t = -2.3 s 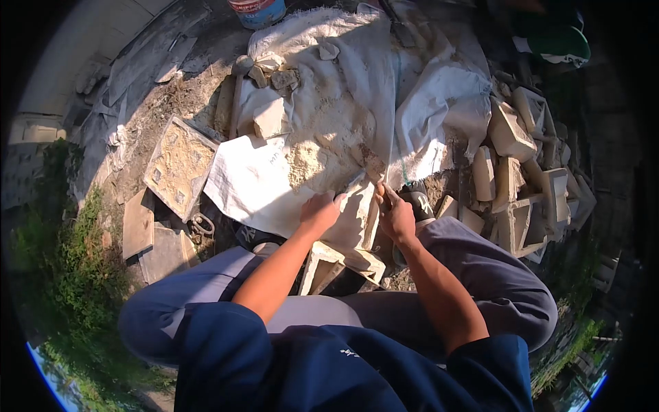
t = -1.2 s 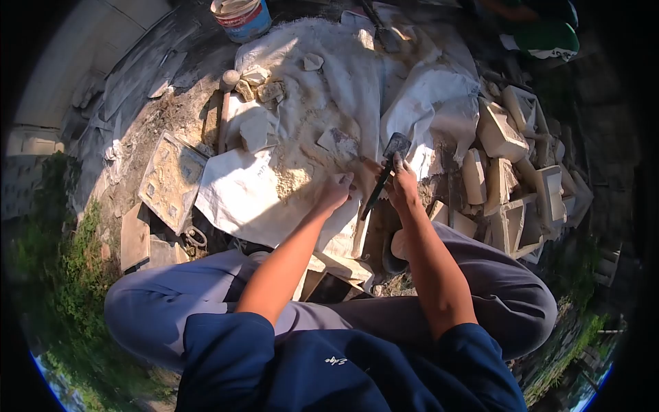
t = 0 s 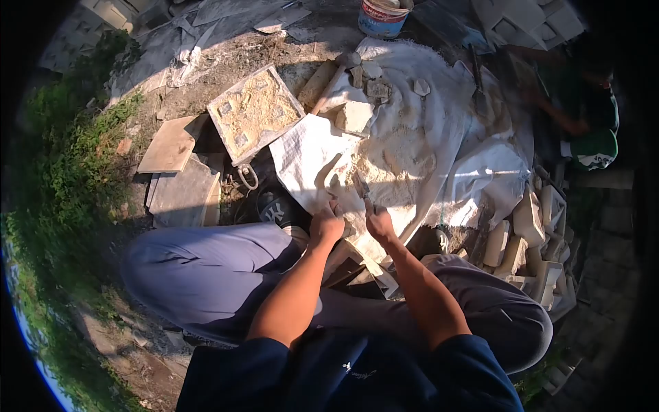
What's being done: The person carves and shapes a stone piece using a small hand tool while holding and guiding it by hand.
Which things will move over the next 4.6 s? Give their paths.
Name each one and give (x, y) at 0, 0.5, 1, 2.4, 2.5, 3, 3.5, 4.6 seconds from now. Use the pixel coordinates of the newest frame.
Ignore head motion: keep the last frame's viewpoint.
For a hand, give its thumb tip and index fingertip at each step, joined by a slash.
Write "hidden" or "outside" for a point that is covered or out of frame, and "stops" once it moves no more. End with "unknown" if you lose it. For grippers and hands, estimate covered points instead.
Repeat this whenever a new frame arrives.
small metal hatchet with dark handle: (367, 198) (369, 187) (368, 189) (366, 189) (364, 186) (363, 185) (363, 188) (363, 199)
left hand: (338, 205)/(330, 209) (347, 206)/(340, 202) (348, 207)/(342, 202) (345, 209)/(338, 203) (345, 210)/(338, 207) (345, 208)/(339, 205) (344, 212)/(337, 211) (334, 210)/(326, 211)
right hand: (367, 198)/(368, 210) (368, 189)/(373, 198) (370, 193)/(379, 203) (367, 191)/(377, 201) (366, 188)/(375, 198) (364, 190)/(374, 200) (364, 195)/(371, 203) (363, 202)/(372, 211)

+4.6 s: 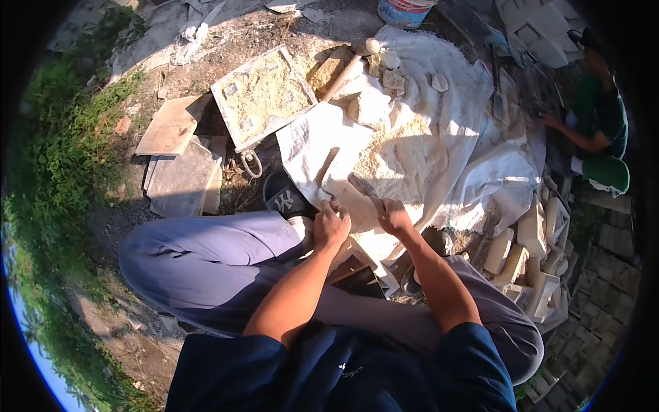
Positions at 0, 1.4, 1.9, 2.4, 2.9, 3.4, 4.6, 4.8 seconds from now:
small metal hatchet with dark handle: (372, 196) (381, 168) (382, 170) (380, 171) (379, 176) (371, 180) (379, 177) (371, 185)
pale carved stone piece with raised rim: (345, 190) (353, 178) (352, 182) stops
right hand: (371, 199)/(379, 208) (380, 177)/(383, 183) (382, 182)/(383, 190) (383, 184)/(384, 191) (380, 188)/(383, 192) (376, 190)/(380, 194) (377, 190)/(380, 193) (375, 195)/(382, 201)

